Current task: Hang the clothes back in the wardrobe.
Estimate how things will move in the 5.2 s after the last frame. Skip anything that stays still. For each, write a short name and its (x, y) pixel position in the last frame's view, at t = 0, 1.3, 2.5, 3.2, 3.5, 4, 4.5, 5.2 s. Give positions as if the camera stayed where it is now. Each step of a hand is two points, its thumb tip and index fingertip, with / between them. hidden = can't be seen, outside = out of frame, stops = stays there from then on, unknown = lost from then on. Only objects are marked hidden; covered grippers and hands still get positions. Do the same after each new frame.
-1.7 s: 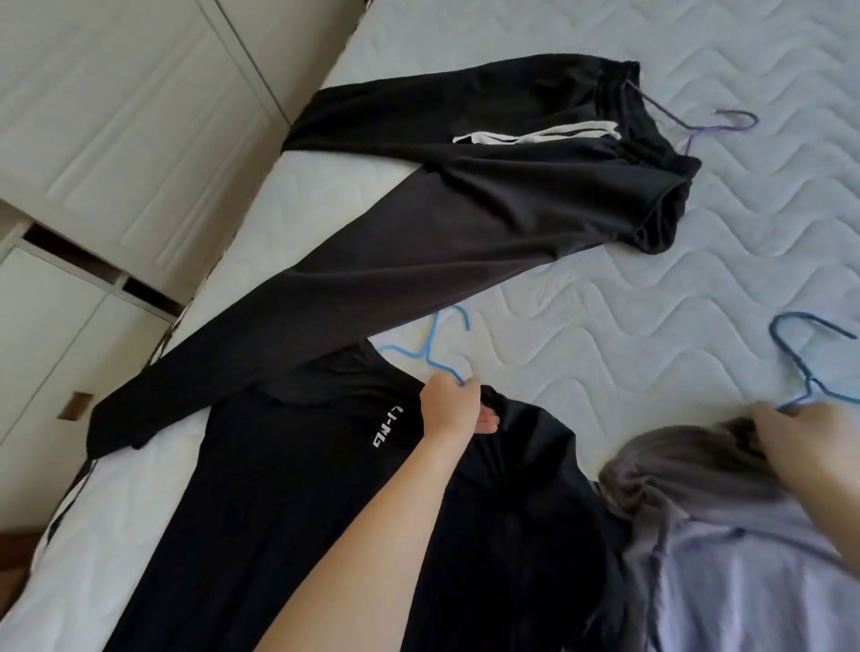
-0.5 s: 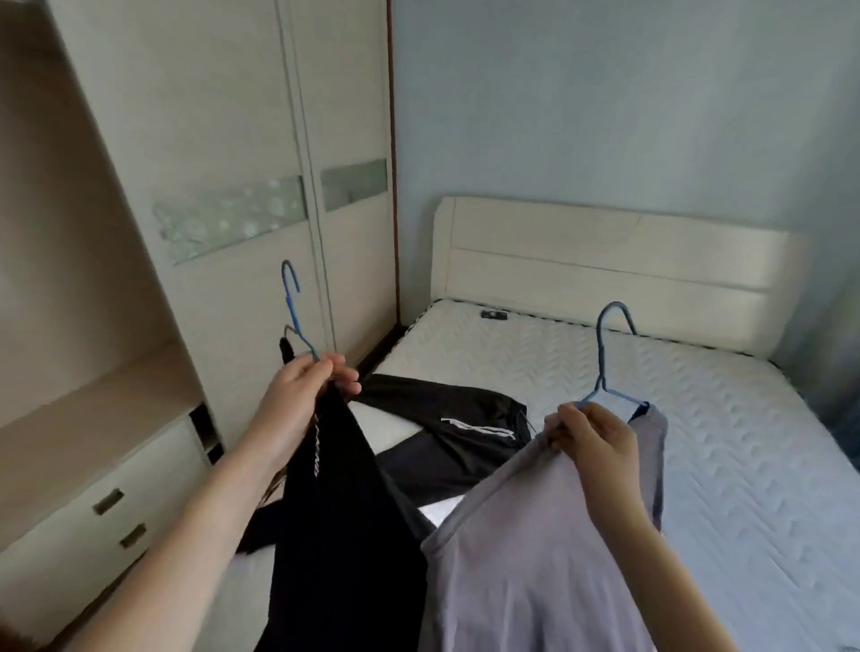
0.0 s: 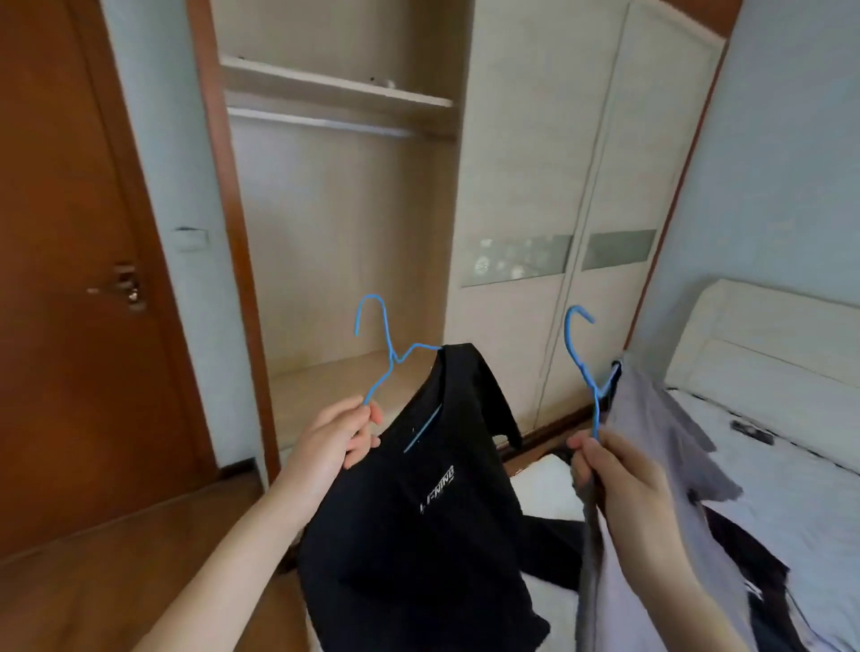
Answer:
black T-shirt on blue hanger: (423, 538) (190, 351) (378, 224) (382, 210) (388, 204) (394, 204) (407, 209) (397, 225)
gray T-shirt on blue hanger: (672, 538) (263, 358) (412, 220) (420, 214) (420, 211) (424, 213) (434, 215) (420, 211)
left hand: (364, 406)/(378, 426) (208, 313)/(213, 324) (378, 191)/(384, 191) (387, 172)/(391, 171) (393, 152)/(398, 153) (399, 163)/(403, 164) (410, 164)/(417, 165) (381, 234)/(384, 235)
right hand: (587, 442)/(572, 459) (308, 309)/(294, 312) (420, 158)/(413, 160) (425, 166)/(422, 168) (424, 167)/(419, 167) (430, 167)/(424, 168) (435, 168)/(430, 168) (414, 234)/(412, 232)

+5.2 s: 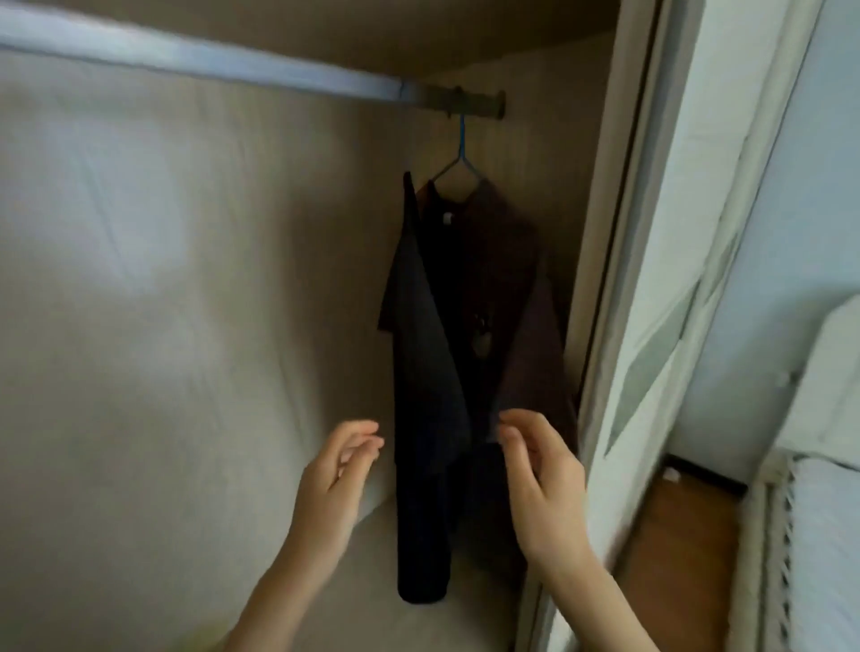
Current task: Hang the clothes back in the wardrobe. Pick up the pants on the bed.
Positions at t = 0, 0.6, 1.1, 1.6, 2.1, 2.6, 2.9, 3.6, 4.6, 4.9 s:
left hand: (381, 441)/(388, 432) outside outside outside outside outside outside outside unknown
right hand: (506, 426)/(492, 417) outside outside outside outside outside outside outside unknown

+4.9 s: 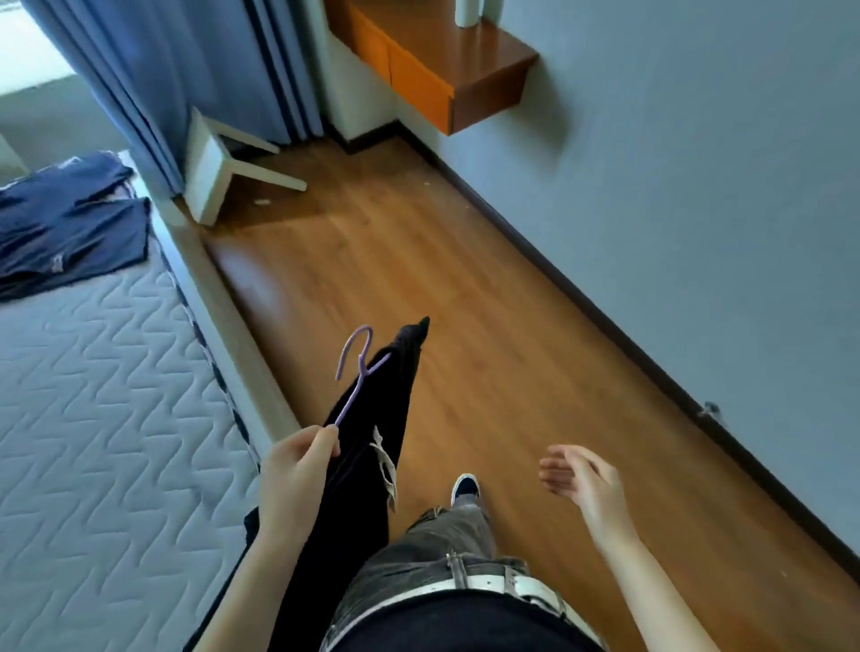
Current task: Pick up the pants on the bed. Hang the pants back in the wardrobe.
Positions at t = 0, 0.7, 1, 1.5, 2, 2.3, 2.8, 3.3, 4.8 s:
black drawstring pants on purple hanger: (343, 518) (423, 255) (386, 214) (281, 130) (195, 127) (161, 154) hidden hidden (259, 150)
navy shorts on purple hanger: (67, 226) (67, 226) (67, 226) (67, 226) (67, 226) (67, 226) (67, 226) hidden (7, 48)
left hand: (333, 433)/(328, 463) (400, 174)/(413, 189) (357, 139)/(375, 149) (230, 33)/(246, 39) (127, 26)/(144, 31) (77, 46)/(97, 51) unknown
right hand: (567, 454)/(546, 459) (511, 153)/(503, 164) (434, 103)/(429, 115) (341, 44)/(337, 53) (190, 24)/(189, 28) (99, 43)/(100, 48) unknown

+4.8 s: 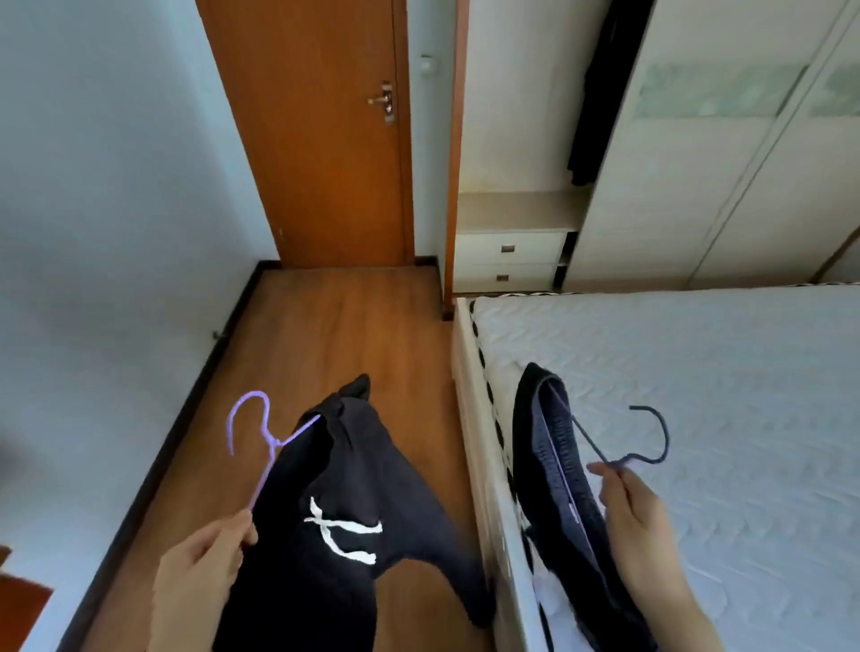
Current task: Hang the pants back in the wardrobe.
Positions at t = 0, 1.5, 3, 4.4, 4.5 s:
black drawstring pants on purple hanger: (336, 551) (370, 205) (510, 34) (533, 9) (535, 8)
navy shorts on purple hanger: (571, 524) (451, 248) (553, 63) (564, 39) (564, 40)
left hand: (254, 512)/(257, 541) (361, 181)/(357, 185) (525, 27)/(525, 25) unknown
right hand: (603, 474)/(582, 487) (458, 182)/(451, 186) outside outside outside

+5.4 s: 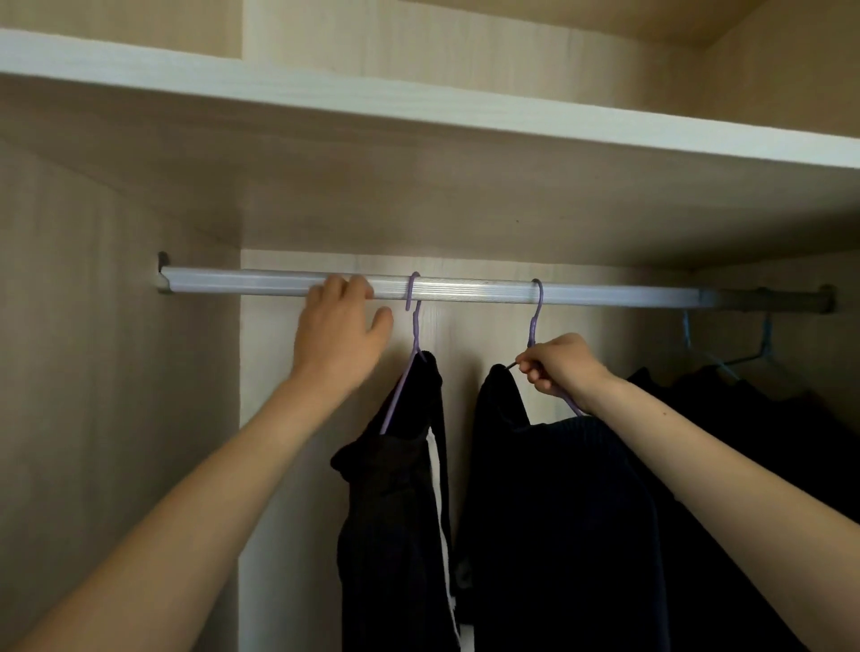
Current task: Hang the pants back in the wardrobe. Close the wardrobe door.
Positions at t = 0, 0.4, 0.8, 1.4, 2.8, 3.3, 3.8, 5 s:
black T-shirt on blue hanger: (719, 538) (719, 538) (721, 545) (730, 615) stops
gray T-shirt on blue hanger: (820, 437) (820, 437) (820, 437) (850, 562) outside outside outside hidden
left hand: (379, 311)/(367, 304) (387, 276)/(363, 292) (382, 278)/(359, 292) (380, 279)/(357, 292) (370, 293)/(367, 271) unknown
right hand: (526, 363)/(524, 372) (654, 338)/(657, 349) (707, 379)/(712, 398) (730, 351)/(725, 369) (777, 382)/(764, 377) outside outside outside

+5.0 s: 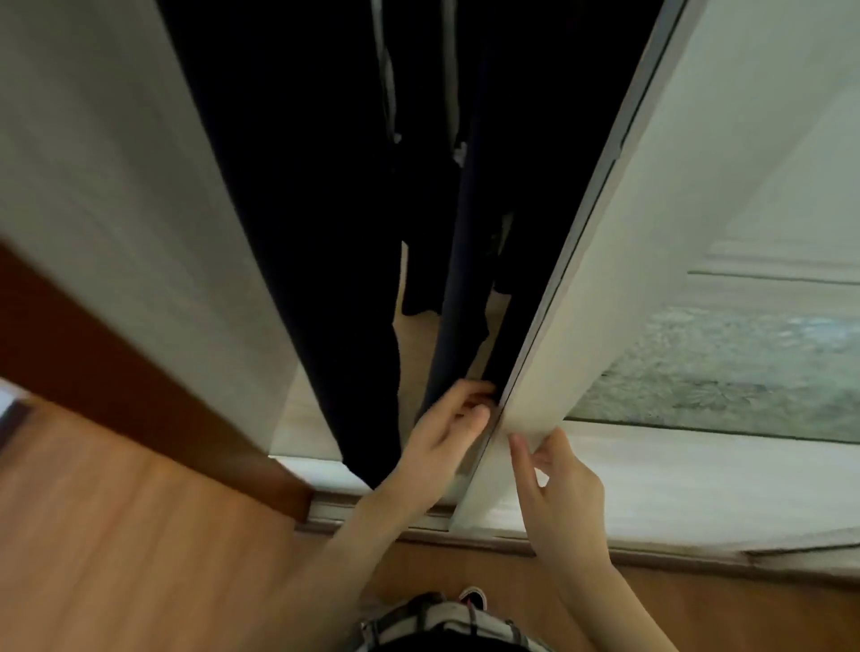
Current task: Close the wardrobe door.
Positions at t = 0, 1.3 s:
white sliding wardrobe door with glass strip: (719, 374) (81, 341)
left hand: (481, 407)/(496, 398) outside
right hand: (513, 442)/(522, 449) (179, 435)/(165, 437)

